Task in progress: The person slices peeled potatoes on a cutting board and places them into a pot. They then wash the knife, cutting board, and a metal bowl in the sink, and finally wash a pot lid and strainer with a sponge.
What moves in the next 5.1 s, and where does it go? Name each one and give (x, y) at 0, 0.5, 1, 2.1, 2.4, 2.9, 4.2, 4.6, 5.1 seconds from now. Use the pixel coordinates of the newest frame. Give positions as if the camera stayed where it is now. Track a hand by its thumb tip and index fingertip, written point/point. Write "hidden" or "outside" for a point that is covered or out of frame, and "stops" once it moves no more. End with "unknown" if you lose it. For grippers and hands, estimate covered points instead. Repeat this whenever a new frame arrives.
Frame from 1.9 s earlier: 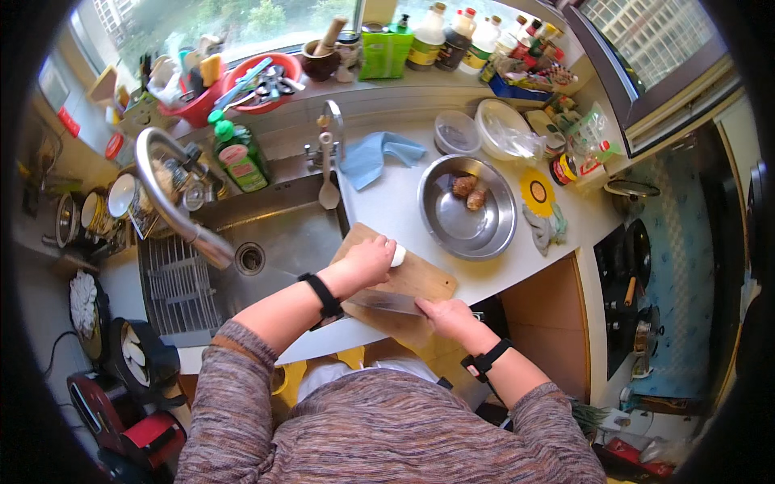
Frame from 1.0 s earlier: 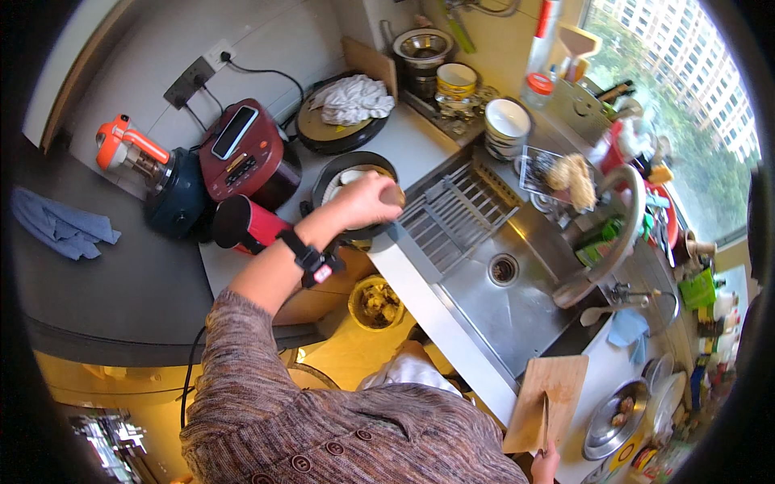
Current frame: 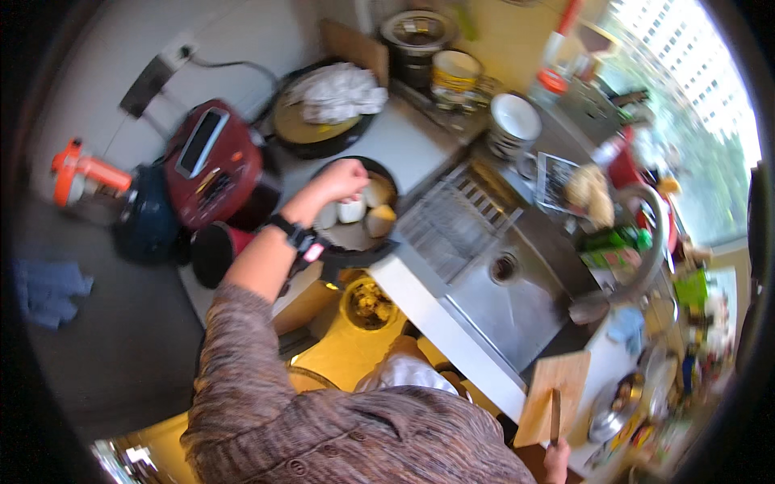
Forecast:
steel cleaver with black handle: (556, 417) (543, 405) (547, 418) (569, 390) (565, 381) (568, 385) (558, 366) (562, 382) (562, 393)
oblong brown taro: (625, 390) (625, 390) (622, 387) (557, 373) (558, 377) (560, 372) (556, 376) (552, 385) (550, 385)
left hand: (364, 183)/(363, 184) (541, 397)/(546, 385) (619, 382)/(622, 378) (556, 377)/(547, 365) (551, 382)/(541, 370) (560, 379)/(552, 378) (557, 389)/(547, 373) (545, 387)/(539, 369) (538, 384)/(539, 370)
right hand: (552, 447)/(551, 441) (543, 434)/(544, 426) (544, 433)/(544, 432) (560, 420)/(560, 411) (557, 411)/(557, 403) (566, 416)/(568, 404) (553, 394)/(551, 393) (551, 413)/(550, 406) (557, 420)/(555, 412)

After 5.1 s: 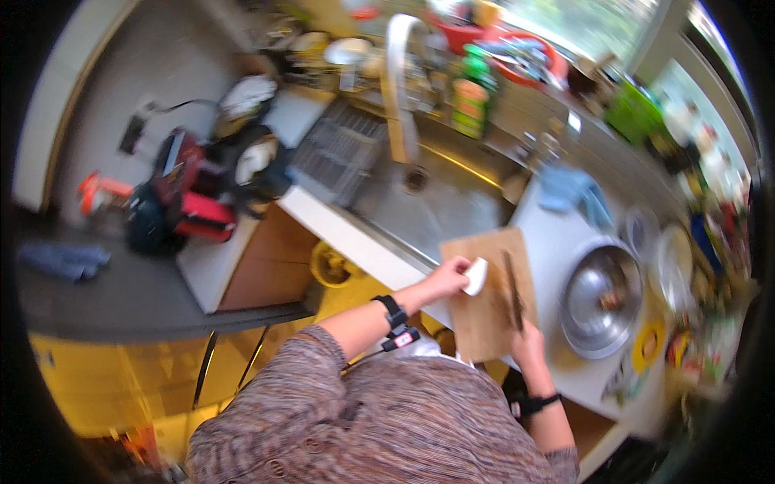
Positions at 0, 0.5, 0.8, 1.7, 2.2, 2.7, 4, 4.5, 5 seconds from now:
steel cleaver with black handle: (513, 293) (522, 306) (541, 317) (525, 305) (448, 297) (441, 291) (476, 284) stops
oblong brown taro: (476, 276) (256, 160) (260, 176) (249, 178) stops
halved taro piece: hidden hidden hidden hidden (449, 270) (482, 291) (276, 173) (275, 180) (272, 182)
left hand: (465, 280)/(469, 265) (256, 168)/(260, 159) (257, 177)/(267, 172) (259, 154)/(266, 150) (419, 269)/(442, 266) (466, 295)/(486, 292) (279, 168)/(279, 164) (274, 172)/(276, 171) (274, 175)/(275, 172)
right hand: (518, 330)/(515, 320) (529, 337)/(532, 344) (543, 349)/(544, 351) (529, 335)/(529, 337) (479, 312)/(480, 295) (493, 315)/(499, 299) (504, 305)/(500, 299) stops

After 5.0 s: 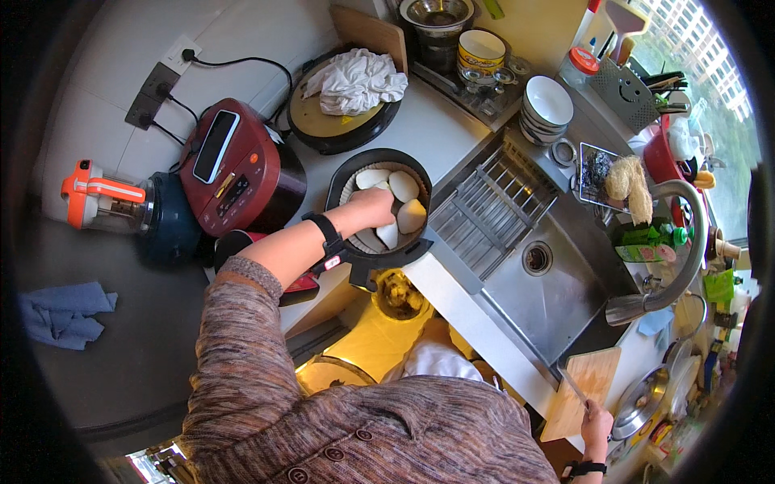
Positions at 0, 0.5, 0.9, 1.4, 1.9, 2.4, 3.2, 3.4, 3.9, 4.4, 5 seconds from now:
steel cleaver with black handle: (574, 387) (573, 391) (574, 388) (574, 388) (574, 390) (582, 400) (562, 410) (558, 410) (566, 413) (598, 396) (598, 401)
small brown taro: (644, 400) (644, 400) (644, 400) (644, 400) (644, 400) (644, 400) (636, 395) (641, 397) (637, 389) (585, 380) (591, 381)
left hand: (387, 219)/(385, 212) (386, 208)/(379, 213) (386, 214)/(374, 217) (379, 216)/(374, 220) (375, 172)/(367, 175) (486, 284)/(486, 274) (633, 394)/(640, 385) (635, 400)/(638, 391) (629, 393)/(636, 375) (583, 385)/(577, 370) (588, 390)/(579, 386)
right hand: (588, 412)/(588, 406) (585, 412)/(585, 408) (587, 411)/(587, 408) (587, 414)/(588, 410) (585, 418)/(587, 412) (578, 431)/(580, 424) (566, 425)/(568, 422) (564, 424)/(566, 421) (568, 433)/(568, 429) (582, 422)/(582, 416) (586, 427)/(591, 415)

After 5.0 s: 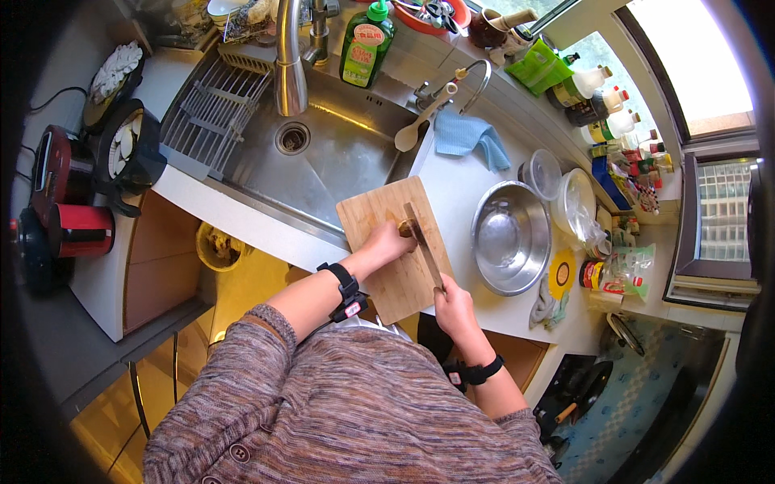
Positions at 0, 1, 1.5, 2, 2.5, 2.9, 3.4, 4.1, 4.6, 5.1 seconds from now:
steel cleaver with black handle: (425, 248) (401, 221) (429, 243) (400, 277) (397, 266) hidden hidden hidden hidden hidden
small brown taro: (406, 230) (405, 237) (395, 242) (361, 224) (329, 213) (155, 170) (87, 145) (94, 154) stops
left hand: (412, 244)/(398, 244) (408, 252)/(394, 243) (388, 244)/(378, 233) (343, 222)/(339, 209) (344, 208)/(341, 196) (220, 177)/(219, 160) (127, 175)/(125, 160) (108, 187)/(107, 176) stops
right hand: (438, 289)/(437, 272) (414, 268)/(412, 259) (437, 284)/(438, 264) (430, 301)/(430, 279) (431, 257)/(437, 236) (249, 181)/(248, 155) (141, 135)/(150, 122) (146, 145)/(148, 141) (159, 129)/(162, 127) (157, 129)/(157, 126)

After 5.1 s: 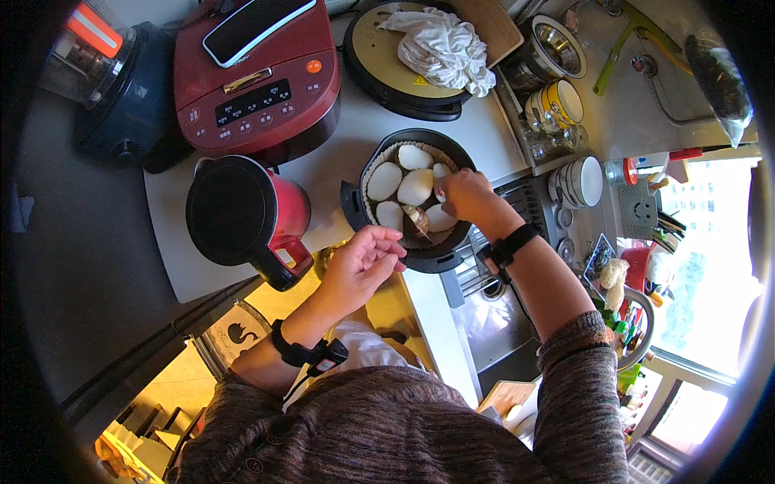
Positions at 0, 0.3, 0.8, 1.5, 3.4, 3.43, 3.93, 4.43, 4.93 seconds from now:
small brown taro: (417, 219) (416, 209) (434, 197) (449, 191) (442, 187) (442, 187) (435, 162) (406, 159) (388, 158)
left hand: (394, 258)/(398, 237) (390, 256)/(396, 237) (379, 244)/(383, 222) (390, 192)/(388, 181) (368, 186)/(364, 174) (369, 184)/(364, 171) (379, 170)/(374, 170) (372, 176)/(371, 168) (372, 176)/(374, 170)
right hand: (450, 204)/(445, 193) (418, 218)/(414, 201) (437, 194)/(428, 180) (441, 176)/(433, 168) (431, 175)/(430, 164) (431, 176)/(430, 165) (430, 162)/(425, 141) (408, 149)/(405, 141) (388, 163)/(383, 157)

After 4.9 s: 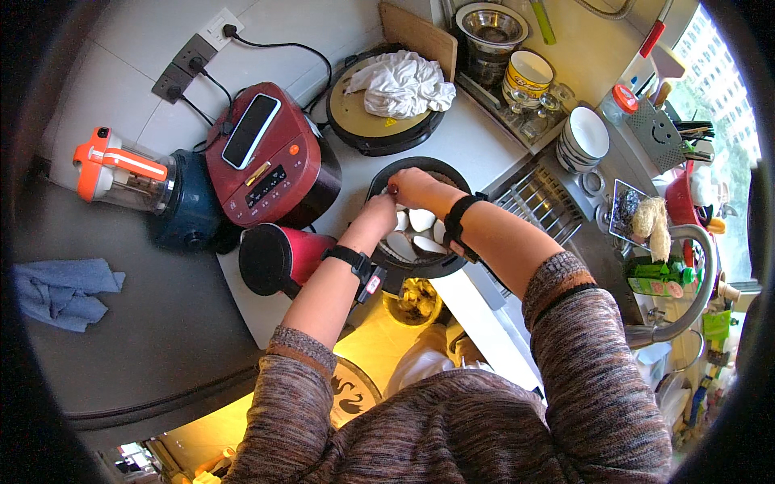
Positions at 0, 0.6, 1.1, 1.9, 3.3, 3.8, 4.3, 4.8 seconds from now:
halved taro piece: hidden hidden hidden hidden (590, 405) (547, 304) (441, 232) (445, 235)
white oval taro slice: (443, 203) (443, 203) (439, 197) (434, 188) hidden (442, 195) stops
left hand: (388, 213)/(391, 208) (378, 205)/(381, 202) (383, 214)/(382, 211) (410, 216)/(408, 211) (409, 213)/(403, 205) (405, 259)/(395, 249) (402, 311)/(398, 299) (405, 304)/(401, 290)
right hand: (396, 198)/(392, 194) (424, 187)/(412, 179) (448, 194)/(440, 187) (445, 218)/(434, 209) (588, 406)/(597, 398) (551, 316)/(556, 302) (451, 236)/(448, 225) (454, 238)/(449, 224)

